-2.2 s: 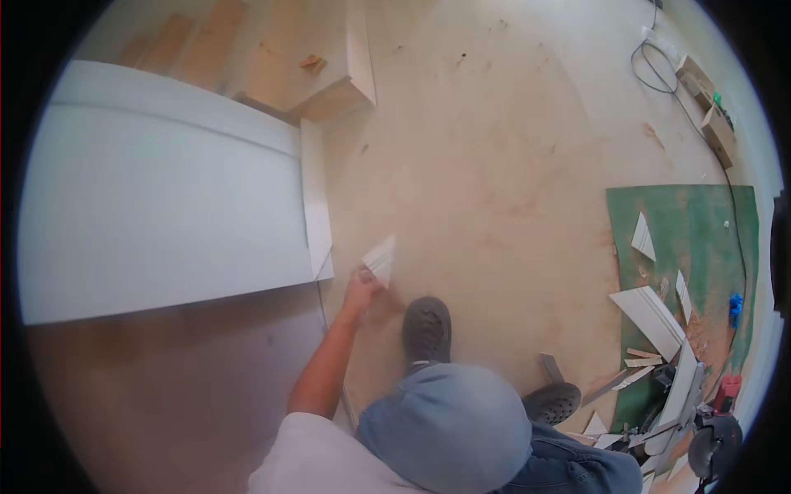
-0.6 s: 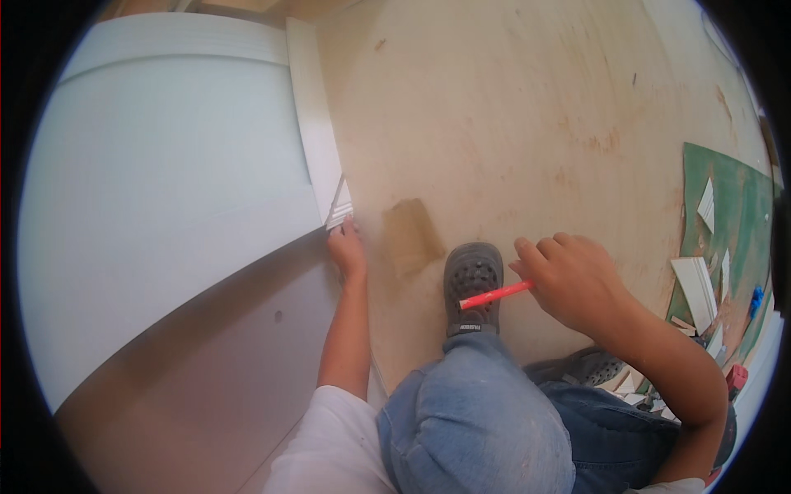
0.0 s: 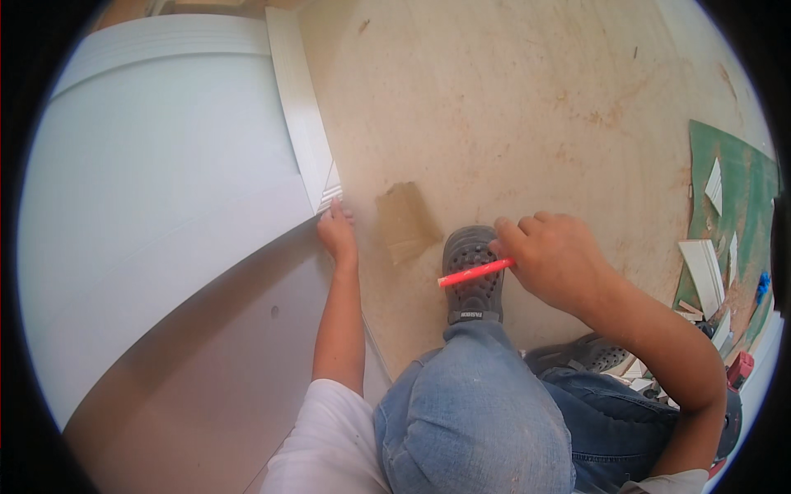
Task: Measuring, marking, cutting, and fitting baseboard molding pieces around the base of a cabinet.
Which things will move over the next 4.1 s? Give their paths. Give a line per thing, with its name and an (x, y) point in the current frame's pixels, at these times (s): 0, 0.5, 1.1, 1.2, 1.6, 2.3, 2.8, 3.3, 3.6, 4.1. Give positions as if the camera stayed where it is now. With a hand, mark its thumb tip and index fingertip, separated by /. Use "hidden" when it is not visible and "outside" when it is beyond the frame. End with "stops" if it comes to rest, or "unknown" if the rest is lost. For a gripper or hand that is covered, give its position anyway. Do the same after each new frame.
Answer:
left hand: (334, 197)/(347, 210) (327, 192)/(349, 212) (327, 193)/(348, 209) (327, 192)/(349, 209) (323, 194)/(348, 207) (321, 195)/(347, 207) stops

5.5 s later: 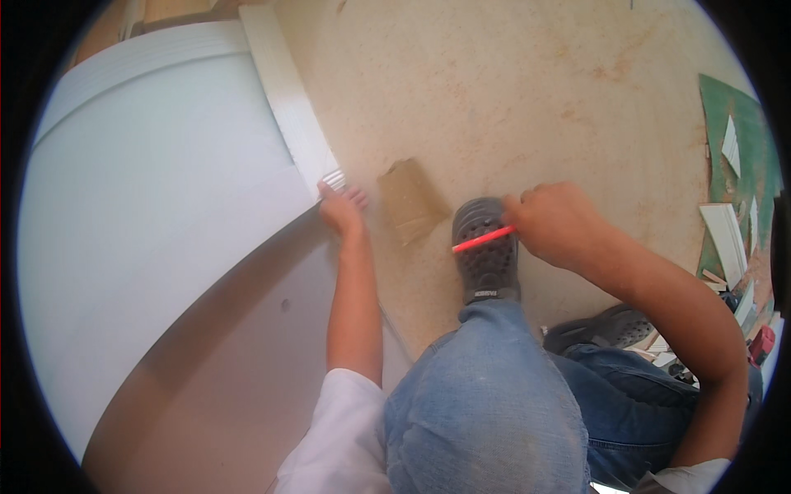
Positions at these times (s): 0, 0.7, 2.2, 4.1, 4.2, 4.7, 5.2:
small triangular white molding piece: (334, 178) (277, 197) (311, 185) hidden hidden (701, 423) (701, 423)
red pencil: (483, 240) (411, 264) (392, 241) (584, 290) (579, 298) (599, 291) (591, 275)
left hand: (318, 183)/(343, 189) (284, 195)/(302, 193) (292, 209)/(296, 187) unknown
right hand: (514, 223)/(521, 217) (458, 251)/(461, 246) (431, 236)/(432, 240) (586, 312)/(584, 306) (580, 311)/(579, 304) (595, 309)/(594, 297) (588, 300)/(586, 291)

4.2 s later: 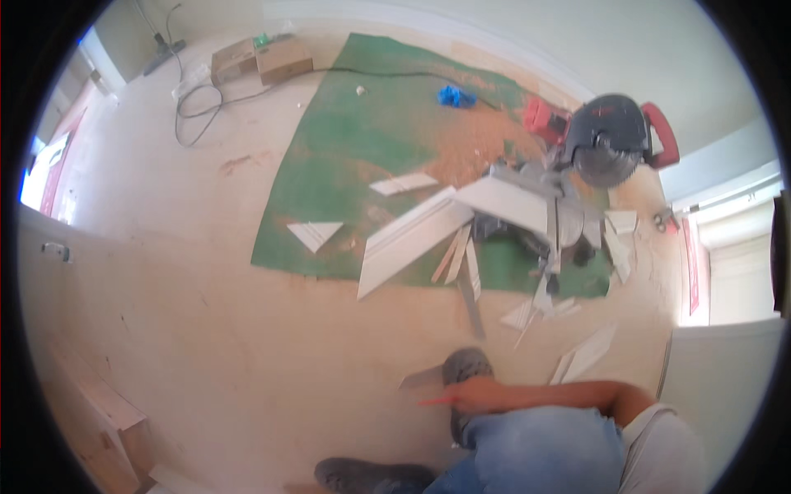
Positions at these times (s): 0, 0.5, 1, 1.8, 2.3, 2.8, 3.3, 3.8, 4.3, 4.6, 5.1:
red pencil: (436, 401) (434, 385) (416, 389) (420, 392) (415, 380) (552, 296) (541, 268) (520, 265) (503, 242) (525, 265) hidden
short white baseboard piece: (504, 201) (504, 201) (504, 201) (504, 201) (504, 201) (504, 201) (523, 205) stops
red and gray miter saw: (575, 164) (575, 164) (575, 164) (575, 164) (575, 164) (575, 164) (570, 170) (565, 176) (567, 184) stops
left hand: outside (559, 486)/(565, 483) (599, 476)/(595, 472) (705, 342)/(686, 348) (589, 184)/(575, 154) (454, 210)/(456, 173) (480, 217)/(479, 185) (485, 223)/(487, 187) (485, 220)/(489, 184) (488, 221)/(492, 184) (497, 223)/(498, 188)
right hand: (447, 404)/(445, 400) (449, 393)/(442, 387) (438, 397)/(434, 392) (430, 401)/(421, 399) (432, 388)/(430, 396) (546, 301)/(539, 302) (538, 266)/(520, 280) (514, 261)/(497, 275) (497, 237)/(478, 242) (523, 257)/(505, 264) (672, 147)/(666, 156)

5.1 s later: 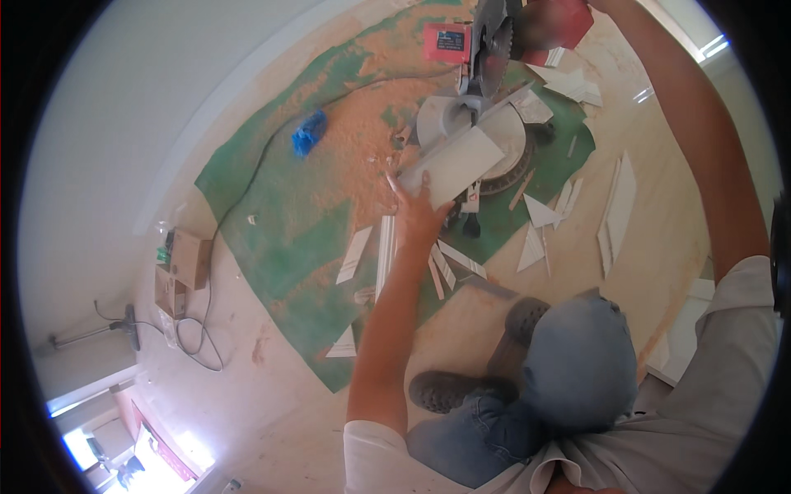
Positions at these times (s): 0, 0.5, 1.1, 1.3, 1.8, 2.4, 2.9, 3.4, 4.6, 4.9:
red pencil: hidden hidden (615, 66) (615, 88) (608, 111) (598, 150) (579, 183) (601, 76) hidden hidden
short white baseboard piece: (457, 165) (455, 164) (442, 171) (442, 169) (446, 167) (443, 169) (442, 173) (444, 170) (456, 178) (457, 170)
red and gray miter saw: (480, 89) (487, 91) (480, 110) (480, 113) (483, 119) (481, 122) (480, 128) (482, 111) (471, 102) (472, 102)
left hand: (451, 203)/(422, 172) (448, 206)/(421, 175) (450, 206)/(424, 175) (449, 207)/(425, 175) (450, 207)/(424, 176) (449, 207)/(424, 175) (448, 208)/(424, 175) (447, 205)/(421, 172) (442, 214)/(409, 184) (442, 207)/(405, 182)
right hand: outside (555, 5)/(555, 13) (567, 67)/(575, 61) (569, 81)/(576, 74) (566, 100)/(573, 90) (561, 132)/(568, 116) (550, 162)/(561, 142) (563, 78)/(566, 75) outside outside

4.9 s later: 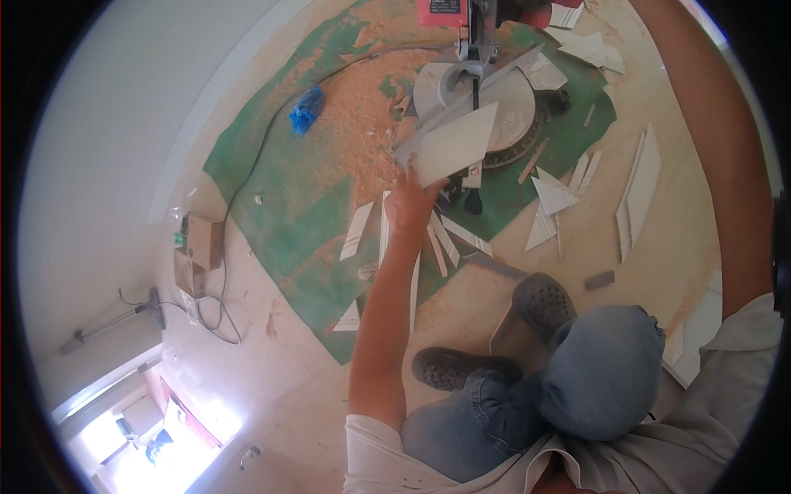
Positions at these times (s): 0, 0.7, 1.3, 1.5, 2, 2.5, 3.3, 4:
red pencil: hidden (512, 217) (479, 179) (479, 180) (536, 159) (538, 155) (557, 165) (558, 171)
short white baseboard piece: (455, 144) (457, 140) (454, 138) (454, 138) (456, 141) (454, 141) (464, 130) (477, 122)
red and gray miter saw: (477, 68) (479, 65) (476, 64) (476, 64) (461, 68) (455, 71) stops
left hand: (446, 181)/(408, 155) (450, 179)/(407, 159) (455, 177)/(409, 158) (453, 178)/(407, 159) (456, 178)/(410, 160) (453, 177)/(408, 158) (464, 171)/(426, 150) (475, 159)/(440, 132)
right hand: outside (505, 222)/(501, 215) (457, 208)/(460, 211) (457, 208)/(463, 210) (536, 192)/(537, 189) (541, 188)/(541, 185) (549, 177)/(544, 185) (559, 170)/(545, 188)

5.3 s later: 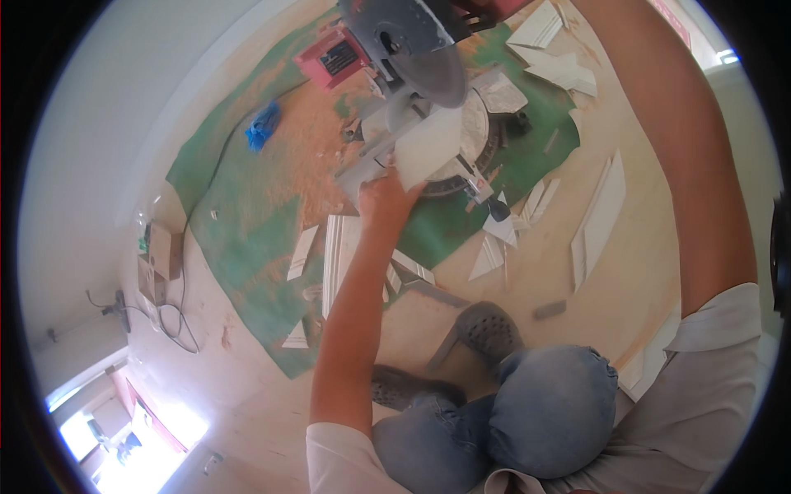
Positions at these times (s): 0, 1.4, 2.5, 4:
red pencil: hidden (572, 32) (591, 77) hidden
short white baseboard piece: (428, 147) (425, 153) (425, 154) (395, 176)
red and gray miter saw: (418, 80) (435, 104) (440, 110) (405, 93)
left hand: (425, 186)/(388, 154) (423, 186)/(387, 153) (424, 187)/(387, 153) (418, 207)/(398, 200)
right hand: outside (537, 21)/(531, 19) (552, 92)/(548, 71) outside

